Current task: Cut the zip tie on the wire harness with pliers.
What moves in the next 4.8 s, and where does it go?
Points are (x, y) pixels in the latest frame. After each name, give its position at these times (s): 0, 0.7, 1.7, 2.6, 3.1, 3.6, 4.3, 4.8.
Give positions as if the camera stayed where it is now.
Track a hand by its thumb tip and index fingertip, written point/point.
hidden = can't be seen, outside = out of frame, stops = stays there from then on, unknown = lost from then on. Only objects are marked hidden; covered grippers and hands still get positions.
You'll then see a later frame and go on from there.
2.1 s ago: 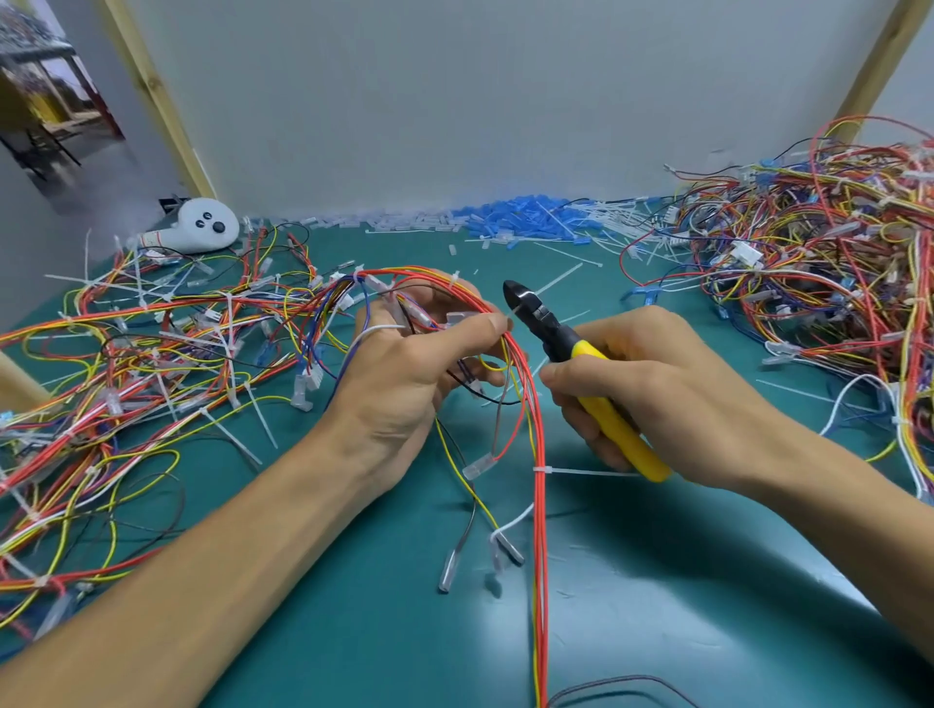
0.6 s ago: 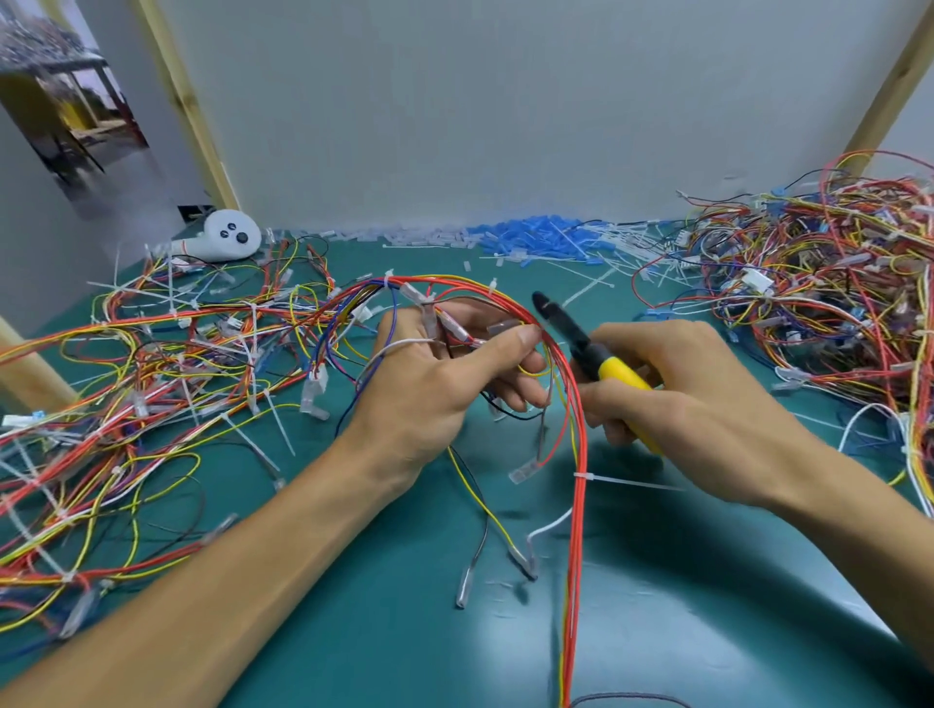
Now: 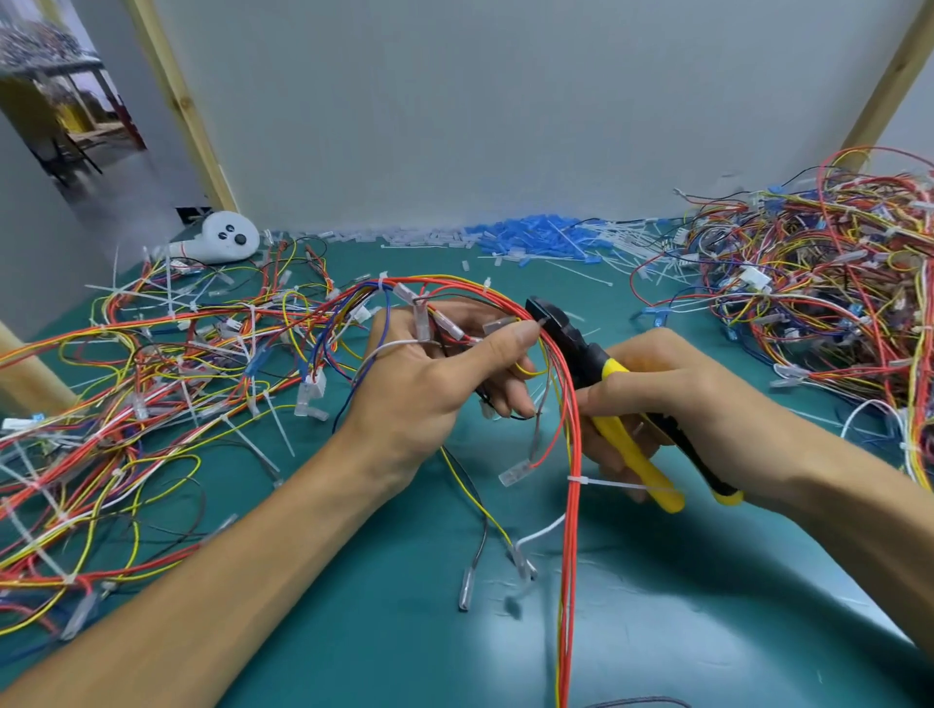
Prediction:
right hand: (567, 404)/(583, 443) (578, 415)/(606, 440) (570, 412)/(606, 432) (554, 401)/(601, 410) (558, 400)/(613, 400) (594, 426)/(629, 393) (605, 449)/(624, 409) (615, 457)/(629, 410)

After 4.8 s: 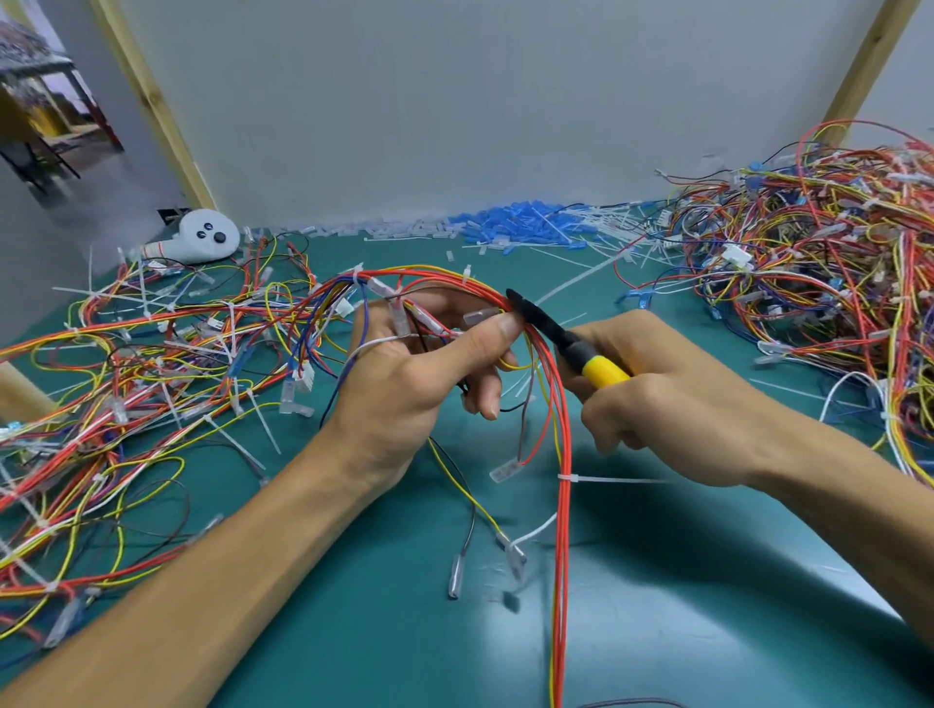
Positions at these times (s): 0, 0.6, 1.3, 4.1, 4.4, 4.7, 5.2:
red and yellow wire harness: (509, 307) (508, 307) (503, 305) (494, 278) (490, 286) (480, 281) (478, 290)
left hand: (509, 322)/(496, 343) (507, 318)/(497, 336) (505, 321)/(501, 329) (490, 302)/(473, 276) (510, 323)/(515, 315) (501, 318)/(497, 297) (502, 328)/(476, 292)
right hand: (598, 439)/(611, 391) (590, 423)/(590, 384) (595, 413)/(603, 381) (556, 435)/(601, 422) (563, 430)/(606, 407) (559, 433)/(591, 413) (557, 427)/(584, 419)

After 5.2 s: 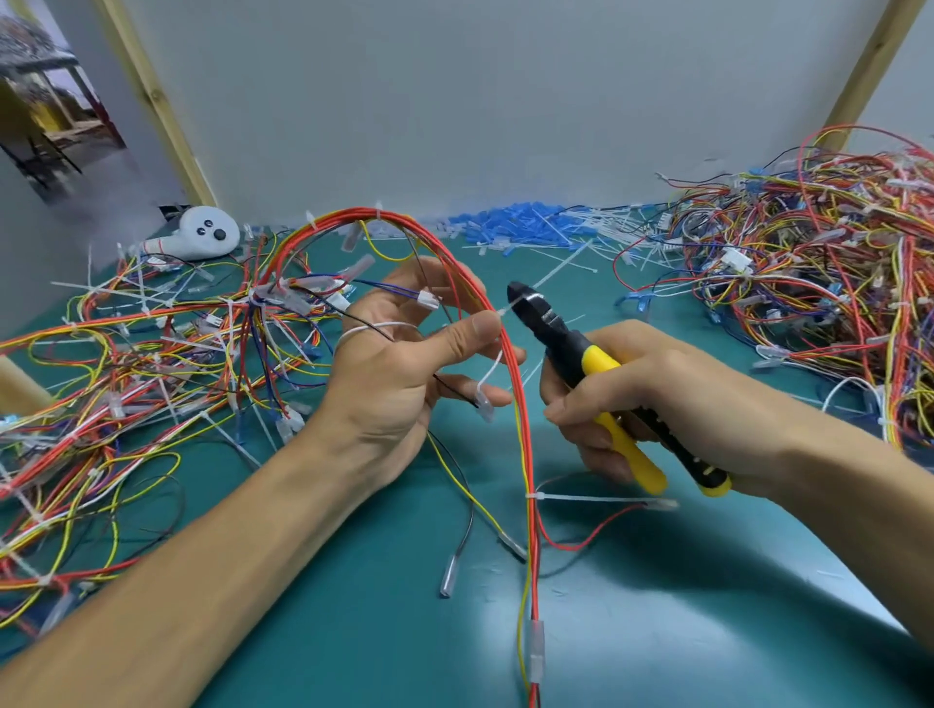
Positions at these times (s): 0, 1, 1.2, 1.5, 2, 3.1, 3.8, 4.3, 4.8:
yellow and black cutting pliers: (595, 372) (577, 372) (572, 377) (570, 382) (570, 399) (562, 398) (557, 402) stops
red and yellow wire harness: (477, 289) (471, 296) (471, 298) (480, 299) (494, 311) (488, 316) stops
left hand: (500, 327)/(475, 290) (469, 276)/(489, 316) (480, 291)/(485, 343) (492, 301)/(482, 354) (507, 321)/(490, 380) (503, 315)/(470, 385) (501, 319)/(472, 382) stops
right hand: (554, 427)/(582, 420) (573, 386)/(597, 381) (573, 392)/(577, 364) (575, 394)/(577, 366) (565, 417)/(563, 394) (558, 416)/(565, 396) (558, 425)/(555, 393) (568, 418)/(556, 392) (570, 420)/(563, 398)

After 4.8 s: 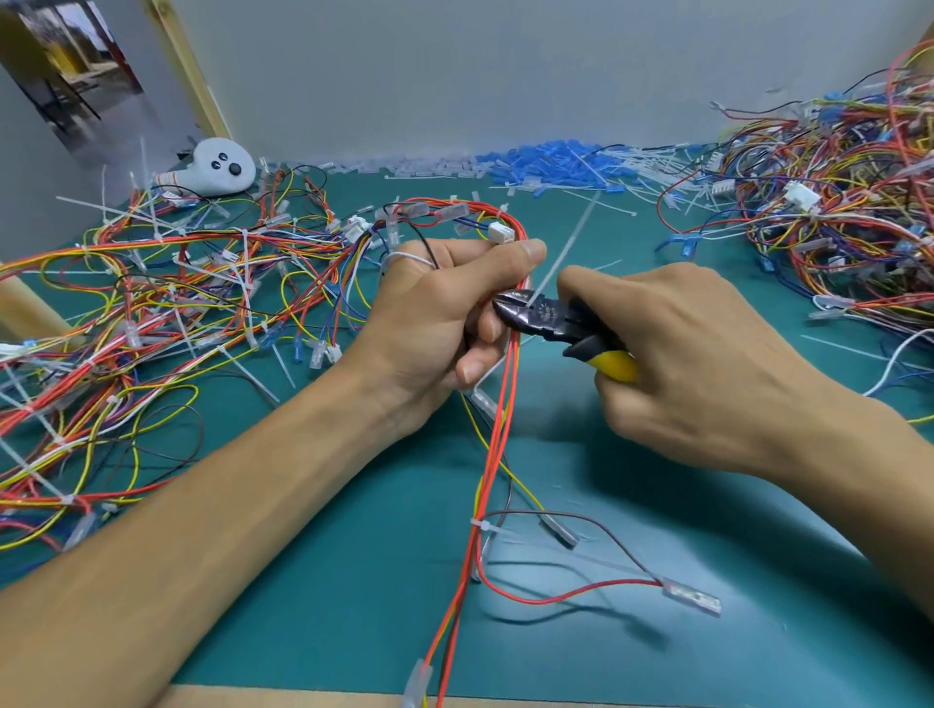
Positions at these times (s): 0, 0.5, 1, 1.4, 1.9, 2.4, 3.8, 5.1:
yellow and black cutting pliers: (593, 340) (586, 346) (601, 309) (593, 302) (631, 323) (638, 299) (609, 278) (592, 296)
red and yellow wire harness: (522, 251) (519, 248) (536, 237) (529, 197) (528, 204) (506, 193) (524, 204) (505, 219)
left hand: (532, 257)/(509, 313) (532, 250)/(505, 309) (528, 269)/(552, 287) (549, 235)/(544, 226) (530, 227)/(511, 229) (513, 216)/(498, 231) (529, 226)/(536, 233) (515, 253)/(517, 257)
right hand: (609, 360)/(602, 336) (595, 367)/(585, 325) (616, 333)/(612, 303) (589, 353)/(598, 326) (631, 382)/(561, 329) (618, 366)/(595, 292) (588, 337)/(595, 276) (592, 310)/(570, 287)

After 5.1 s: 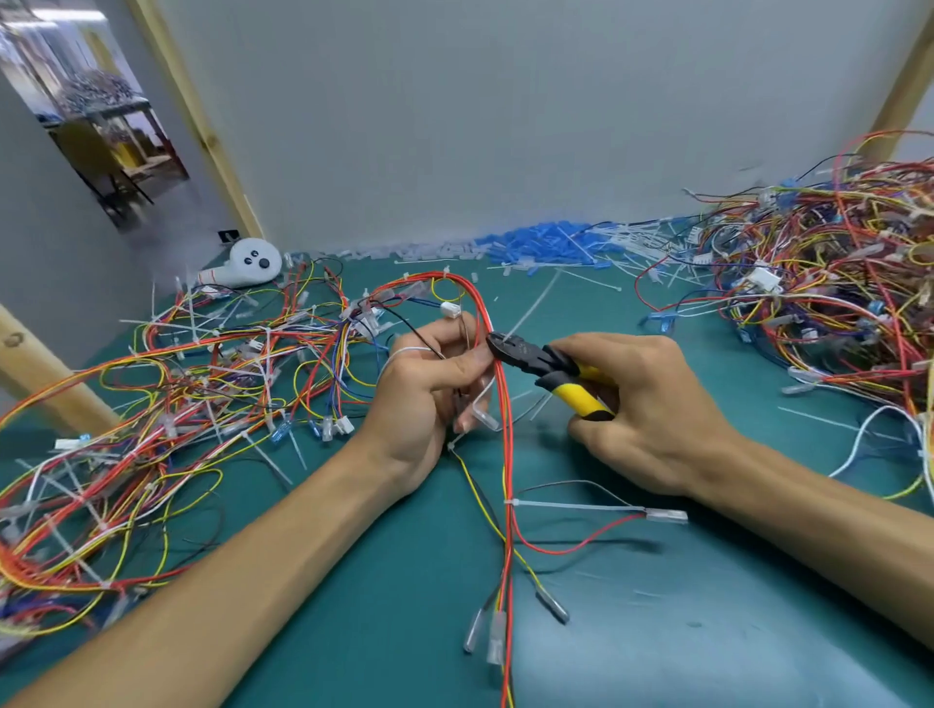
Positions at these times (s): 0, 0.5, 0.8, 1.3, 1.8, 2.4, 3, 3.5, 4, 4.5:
yellow and black cutting pliers: (569, 381) (567, 387) (567, 386) (566, 384) (569, 385) (573, 389) (577, 386) (580, 391) (594, 371) (602, 363)
red and yellow wire harness: (486, 320) (492, 330) (491, 328) (492, 326) (495, 328) (493, 326) (491, 323) (494, 324) (498, 327) (505, 323)
left hand: (496, 350)/(500, 350) (501, 368)/(515, 366) (503, 369)/(519, 367) (503, 363)/(515, 361) (505, 365)/(518, 364) (509, 365)/(516, 365) (502, 352)/(500, 359) (507, 354)/(509, 358) (505, 346)/(507, 364) (514, 340)/(514, 346)
right hand: (570, 395)/(550, 372) (571, 409)/(554, 374) (571, 410)/(557, 383) (570, 405)/(571, 383) (573, 403)/(568, 389) (581, 403)/(553, 366) (584, 412)/(570, 384) (581, 412)/(578, 400) (598, 408)/(600, 378) (588, 409)/(585, 371)

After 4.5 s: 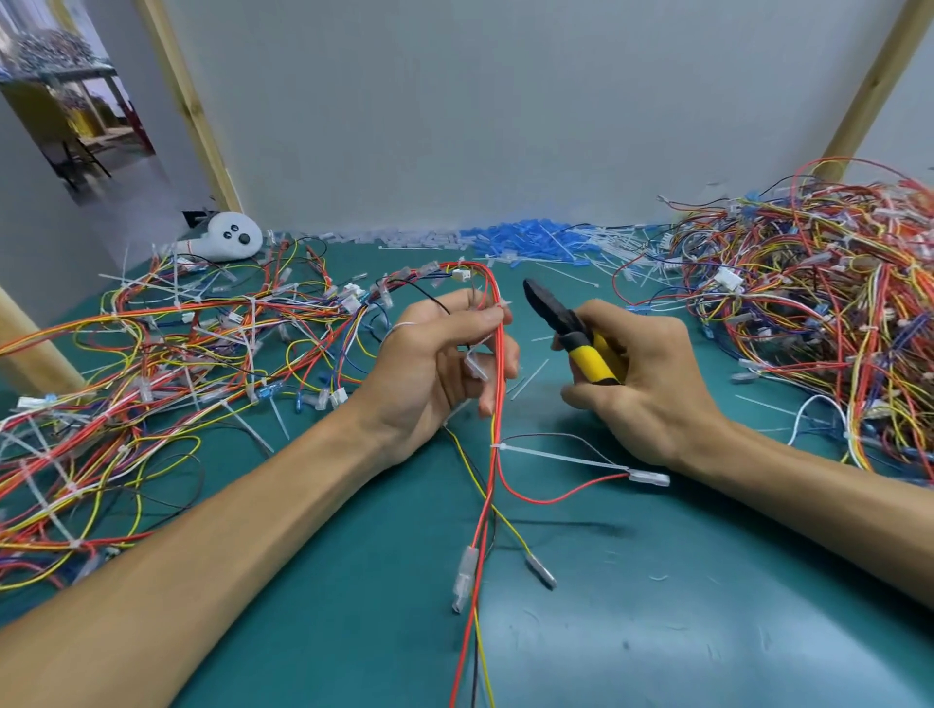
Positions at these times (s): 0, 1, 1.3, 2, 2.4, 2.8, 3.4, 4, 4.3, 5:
yellow and black cutting pliers: (582, 345) (572, 359) (570, 364) (584, 333) (614, 307) (693, 381) (686, 454) (681, 462) (682, 436) (660, 422)
red and yellow wire harness: (496, 299) (499, 298) (494, 301) (493, 298) (469, 285) (435, 267) (452, 283) (466, 282) (535, 307) (537, 328)
left hand: (504, 316)/(503, 322) (511, 324)/(502, 326) (509, 328)/(497, 331) (500, 313)/(489, 319) (474, 297)/(467, 302) (439, 261)/(438, 269) (453, 272)/(446, 280) (472, 276)/(462, 288) (561, 362)/(581, 332) (551, 352)/(552, 381)
right hand: (568, 387)/(566, 352) (557, 393)/(562, 365) (564, 389)/(566, 373) (582, 383)/(578, 341) (592, 373)/(565, 309) (699, 493)/(596, 446) (641, 529)/(597, 496) (638, 537)/(607, 508) (657, 518)/(619, 480) (641, 499)/(622, 452)

